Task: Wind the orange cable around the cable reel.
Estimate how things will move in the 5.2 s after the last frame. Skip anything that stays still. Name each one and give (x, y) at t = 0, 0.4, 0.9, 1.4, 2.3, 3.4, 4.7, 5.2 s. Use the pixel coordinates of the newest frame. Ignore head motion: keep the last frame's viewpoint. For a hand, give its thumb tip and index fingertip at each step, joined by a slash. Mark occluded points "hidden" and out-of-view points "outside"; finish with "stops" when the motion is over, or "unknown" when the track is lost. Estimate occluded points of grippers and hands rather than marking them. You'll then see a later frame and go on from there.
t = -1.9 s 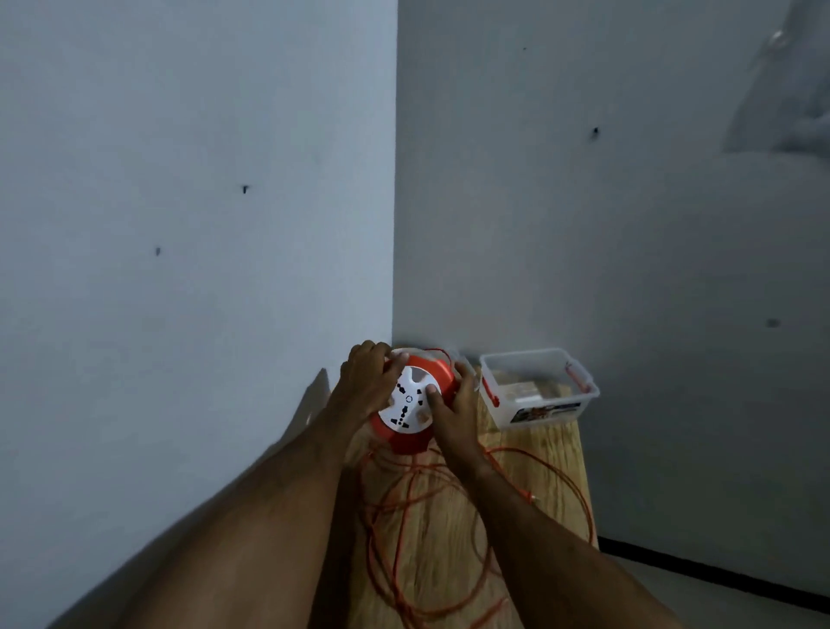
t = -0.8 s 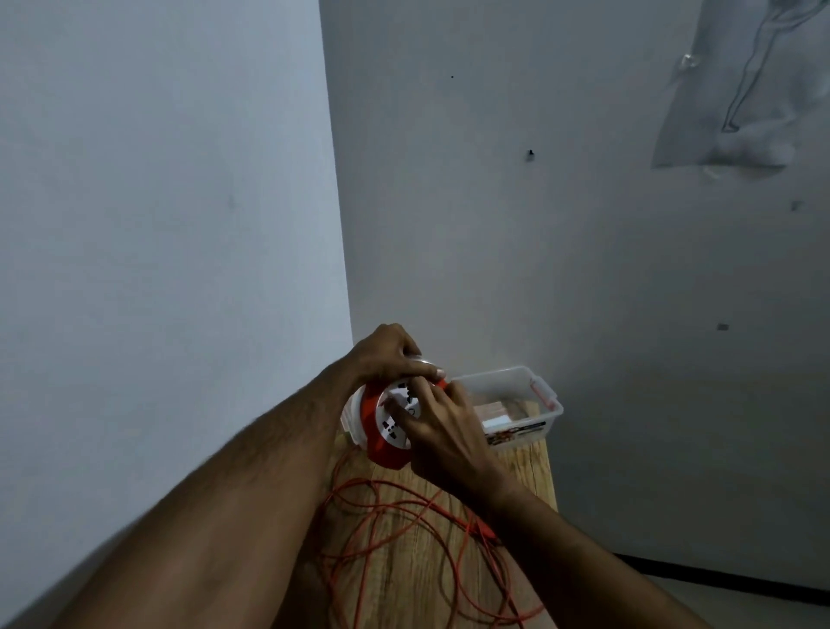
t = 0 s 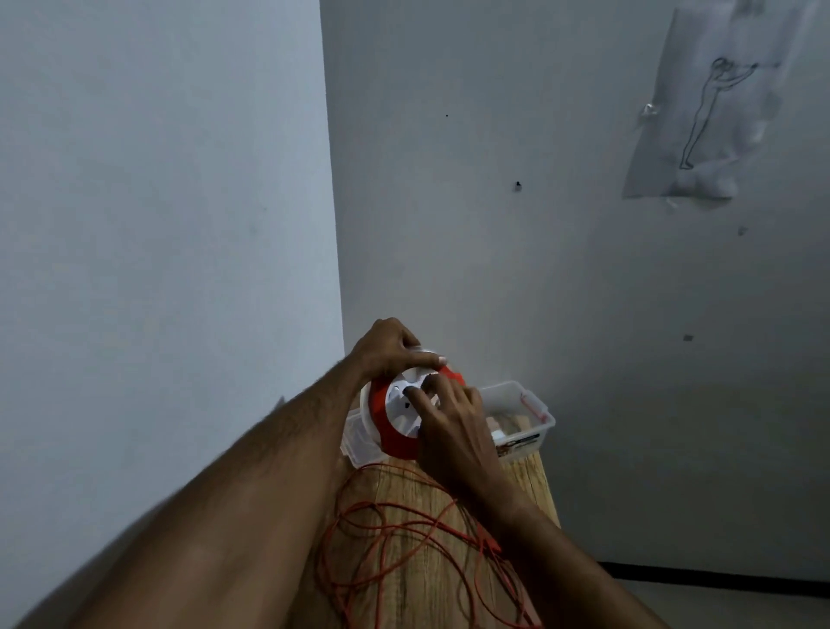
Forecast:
orange and white cable reel: (415, 405) (421, 405) (425, 396) (417, 399) (430, 392) (422, 394) (422, 397) (437, 391)
left hand: (447, 355)/(413, 368) (452, 358)/(425, 368) (457, 352)/(434, 358) (444, 352)/(417, 364) (456, 349)/(434, 359) (451, 347)/(425, 360) (451, 349)/(431, 360) (464, 347)/(442, 355)
right hand: (408, 427)/(411, 393) (405, 419)/(421, 378) (416, 374)/(440, 383) (403, 418)/(414, 386) (421, 369)/(439, 382) (407, 421)/(413, 372) (429, 419)/(405, 387) (424, 368)/(449, 376)

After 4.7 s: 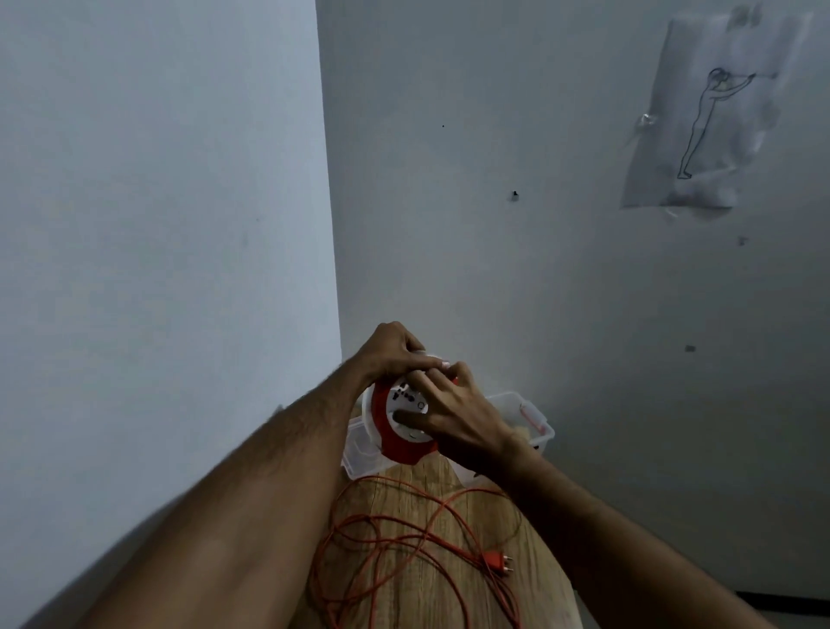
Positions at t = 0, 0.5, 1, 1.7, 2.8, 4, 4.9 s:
orange and white cable reel: (414, 410) (429, 403) (412, 433) (400, 475) (398, 506) (408, 500) (418, 495)
orange cable with plug: (412, 555) (411, 553) (412, 595) (411, 626) outside outside outside
left hand: (444, 361)/(423, 372) (458, 359)/(436, 366) (440, 380)/(417, 390) (427, 424)/(409, 436) (433, 449)/(417, 456) (436, 446)/(418, 457) (449, 452)/(427, 455)
right hand: (421, 433)/(397, 400) (416, 381)/(442, 388) (411, 468)/(396, 424) (403, 497)/(393, 450) (393, 551)/(391, 480) (378, 528)/(399, 462) (405, 474)/(430, 496)

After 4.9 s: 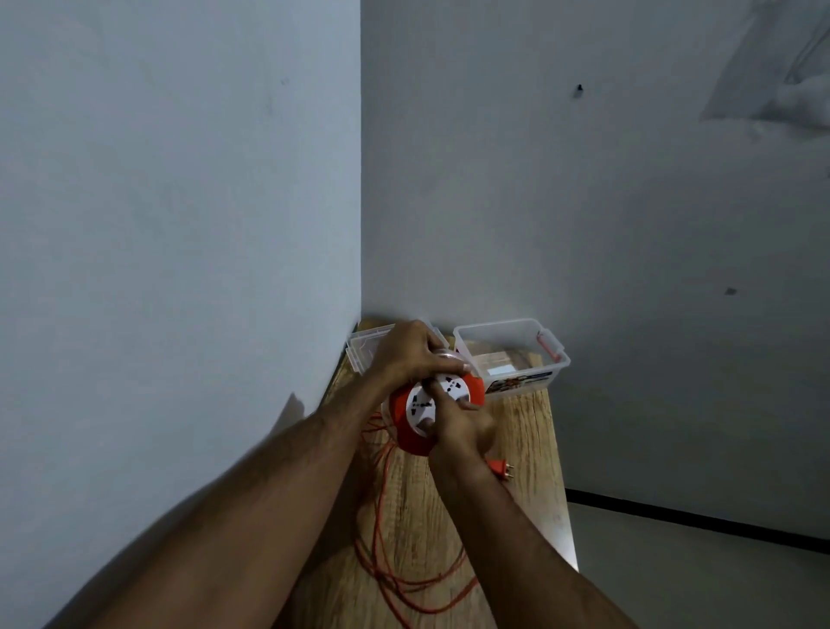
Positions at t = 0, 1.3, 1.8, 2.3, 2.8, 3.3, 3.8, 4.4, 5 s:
orange and white cable reel: (436, 402) (423, 406) (437, 392) (454, 383) (443, 394) (445, 391) (452, 389) (438, 398) (455, 392)
orange cable with plug: (409, 534) (434, 533) (432, 526) (422, 514) (440, 517) (434, 514) (415, 534) (433, 544) (415, 542)
left hand: (471, 365)/(447, 366) (462, 351)/(448, 354) (472, 348)/(452, 348) (479, 339)/(450, 350) (473, 344)/(452, 350) (476, 346)/(455, 346) (475, 340)/(447, 349) (472, 354)/(453, 354) (486, 353)/(461, 352)
right hand: (425, 381)/(447, 405) (435, 436)/(407, 399) (413, 405)/(432, 363) (459, 360)/(455, 381) (442, 433)/(430, 382) (420, 399)/(443, 356) (453, 371)/(456, 388) (437, 430)/(421, 384) (451, 366)/(467, 397)

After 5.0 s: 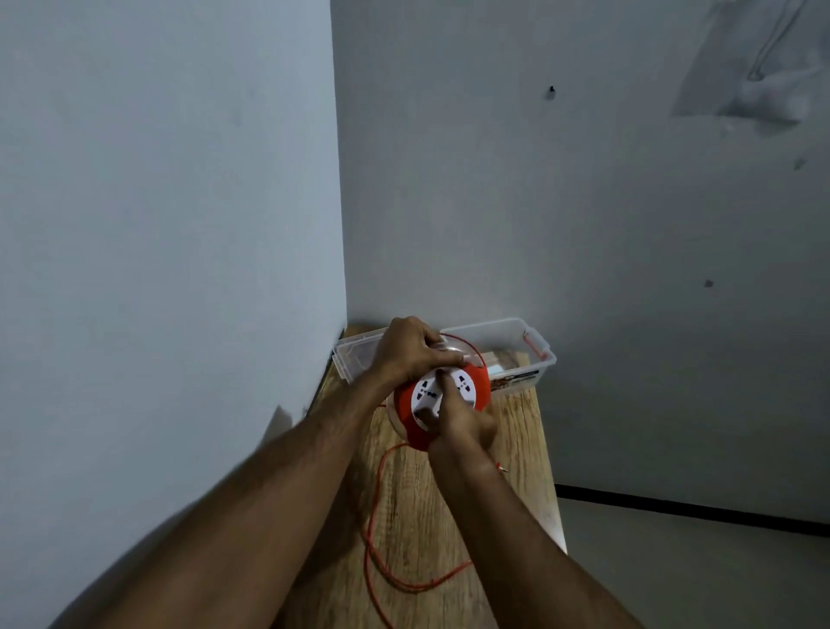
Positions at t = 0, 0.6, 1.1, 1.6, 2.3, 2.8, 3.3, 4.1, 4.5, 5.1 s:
orange cable with plug: (405, 551) (430, 549) (425, 545) (408, 546) (427, 549) (413, 546) (414, 545) (425, 544) (409, 549) (430, 546)
left hand: (469, 356)/(446, 356) (455, 349)/(439, 349) (459, 345)/(441, 344) (464, 351)/(444, 354) (454, 353)/(441, 353) (465, 344)/(445, 347) (459, 340)/(434, 352) (462, 344)/(441, 346) (472, 355)/(443, 358) (456, 350)/(443, 354)
right hand: (435, 371)/(453, 401) (437, 441)/(411, 397) (412, 403)/(428, 363) (442, 368)/(443, 394) (436, 443)/(408, 391) (423, 373)/(458, 367) (440, 371)/(451, 367) (412, 398)/(433, 362) (445, 362)/(453, 398) (442, 436)/(413, 395)

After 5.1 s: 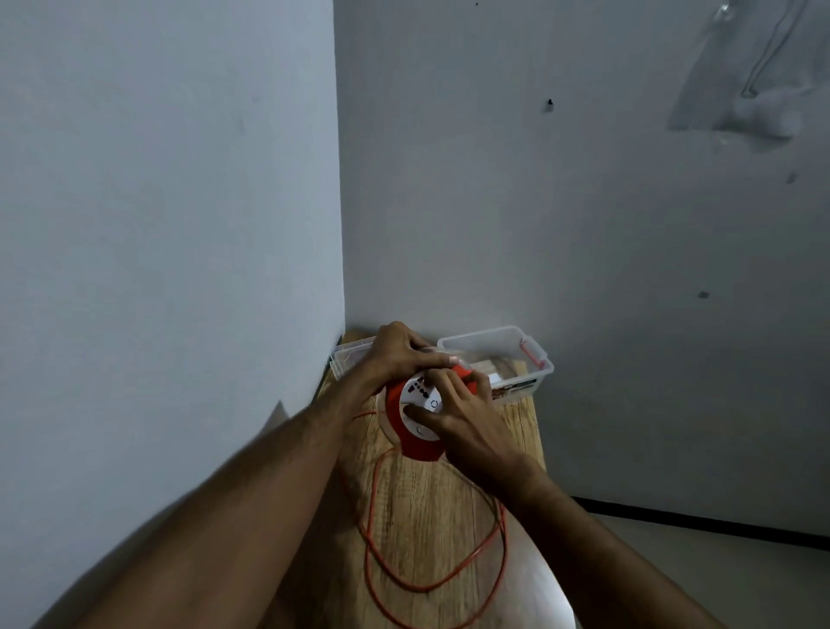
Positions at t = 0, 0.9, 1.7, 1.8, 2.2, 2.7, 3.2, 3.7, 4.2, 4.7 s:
orange cable with plug: (425, 555) (415, 526) (422, 512) (421, 512) (414, 524) (410, 545) stops
right hand: (438, 444)/(411, 403) (431, 377)/(446, 391) (430, 440)/(412, 401) (431, 439)/(409, 398) (410, 416)/(425, 374) (445, 368)/(448, 406) (419, 442)/(409, 404) (420, 446)/(415, 393) (424, 384)/(460, 384) (435, 386)/(453, 373)

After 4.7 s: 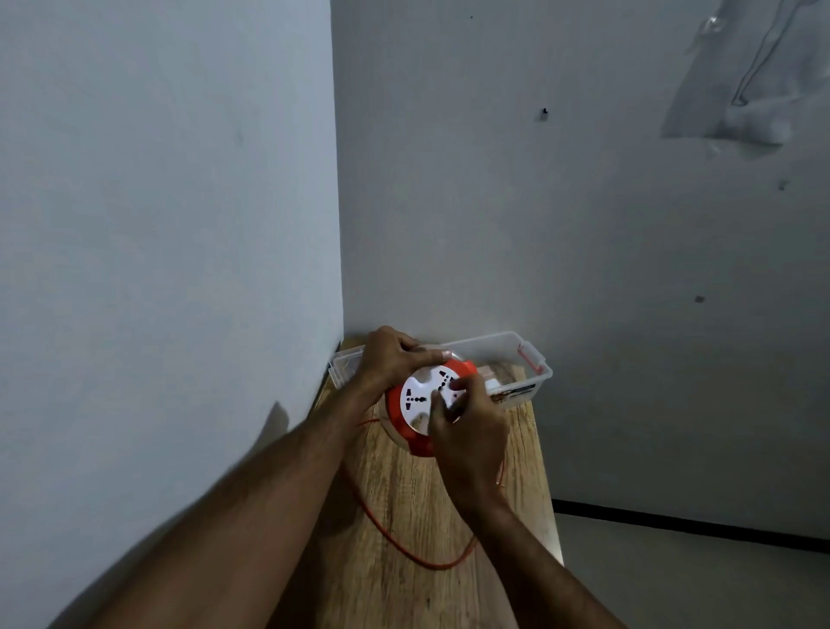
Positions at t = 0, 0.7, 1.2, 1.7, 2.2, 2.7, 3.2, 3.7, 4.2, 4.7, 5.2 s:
orange cable with plug: (415, 553) (417, 552) (408, 513) (412, 489) (417, 492) (378, 452) (413, 463) (448, 474) (484, 485) (474, 330) (512, 359)
left hand: (447, 351)/(427, 362) (453, 370)/(440, 369) (457, 350)/(436, 362) (447, 355)/(429, 365) (453, 365)/(436, 368) (459, 353)/(438, 356) (468, 358)/(445, 363) (445, 349)/(427, 358) (452, 353)/(433, 359) (459, 347)/(441, 353) (455, 351)/(435, 361)
right hand: (433, 392)/(451, 379) (425, 442)/(404, 410) (417, 391)/(446, 370) (440, 396)/(455, 394) (431, 448)/(410, 410) (409, 411)/(427, 373) (447, 377)/(461, 417) (433, 440)/(411, 403) (418, 440)/(413, 387) (420, 382)/(455, 369) (448, 389)/(462, 390)

